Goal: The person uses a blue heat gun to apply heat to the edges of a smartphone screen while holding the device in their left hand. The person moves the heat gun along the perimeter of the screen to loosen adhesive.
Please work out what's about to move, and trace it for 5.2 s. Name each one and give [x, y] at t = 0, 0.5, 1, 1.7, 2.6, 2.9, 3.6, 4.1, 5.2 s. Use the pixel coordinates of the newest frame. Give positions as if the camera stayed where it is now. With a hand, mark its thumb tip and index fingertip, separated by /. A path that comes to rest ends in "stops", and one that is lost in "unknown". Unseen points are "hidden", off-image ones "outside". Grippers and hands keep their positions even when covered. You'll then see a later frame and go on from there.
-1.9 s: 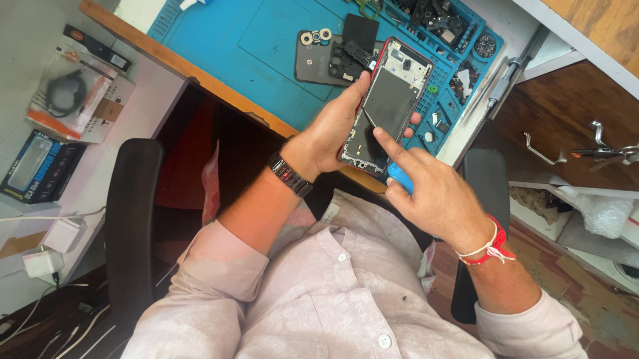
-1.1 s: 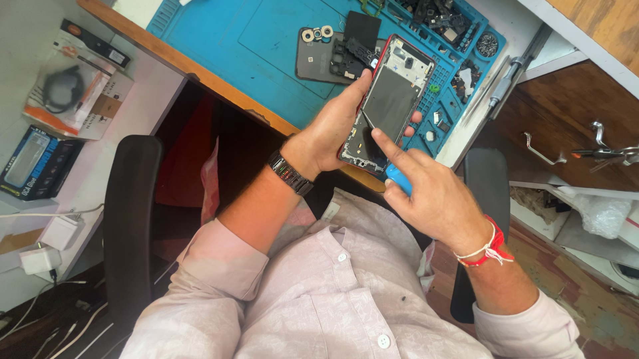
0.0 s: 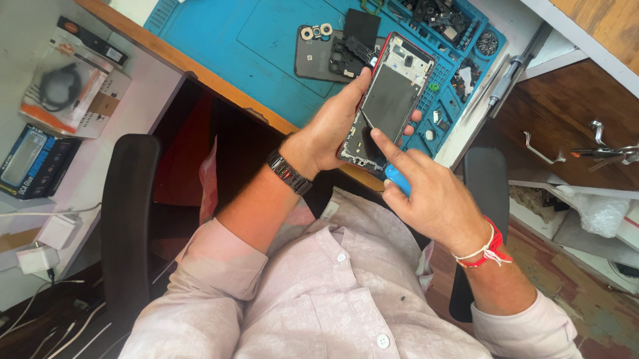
blue tool with metal tip: [398, 178] [399, 180] [398, 180] [398, 181] [397, 181] [395, 181] [396, 180] [394, 180] [380, 188]
left hand: [365, 68]/[413, 88] [365, 67]/[412, 88] [365, 69]/[412, 88] [365, 68]/[412, 87] [363, 68]/[411, 88] [363, 68]/[411, 88] [363, 66]/[411, 88] [363, 67]/[412, 88] [350, 63]/[403, 74]
right hand: [390, 187]/[377, 130] [390, 188]/[376, 130] [390, 188]/[376, 131] [389, 190]/[374, 132] [388, 190]/[373, 132] [388, 190]/[373, 133] [387, 190]/[373, 132] [387, 190]/[372, 132] [368, 189]/[369, 127]

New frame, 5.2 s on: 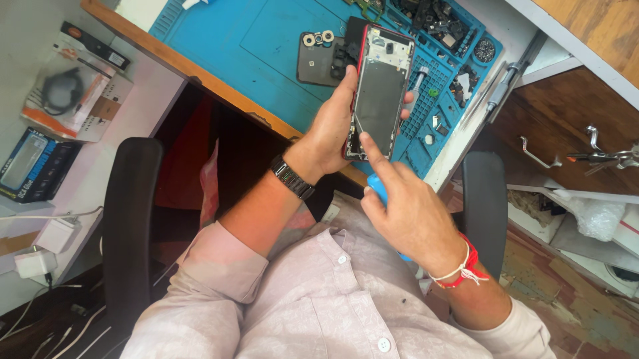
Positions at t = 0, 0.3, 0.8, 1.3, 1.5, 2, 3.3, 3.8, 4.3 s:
blue tool with metal tip: [379, 189] [377, 176] [378, 172] [383, 166] [386, 162] [386, 168] [385, 159] [390, 149] [388, 152]
right hand: [367, 191]/[368, 130] [366, 180]/[368, 116] [367, 175]/[370, 110] [372, 169]/[374, 104] [375, 165]/[377, 100] [374, 171]/[375, 107] [374, 161]/[378, 97] [377, 150]/[384, 82] [376, 154]/[381, 88]

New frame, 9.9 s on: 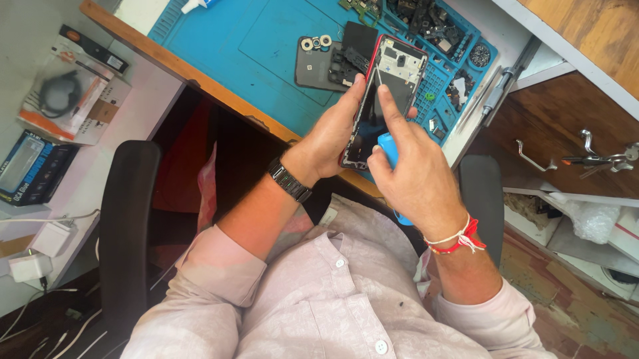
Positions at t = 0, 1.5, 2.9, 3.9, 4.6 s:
blue tool with metal tip: [389, 151] [392, 148] [402, 139] stops
right hand: [380, 153]/[387, 87] [380, 149]/[387, 81] [388, 137]/[403, 66] [389, 139]/[405, 67] [390, 142]/[408, 78]

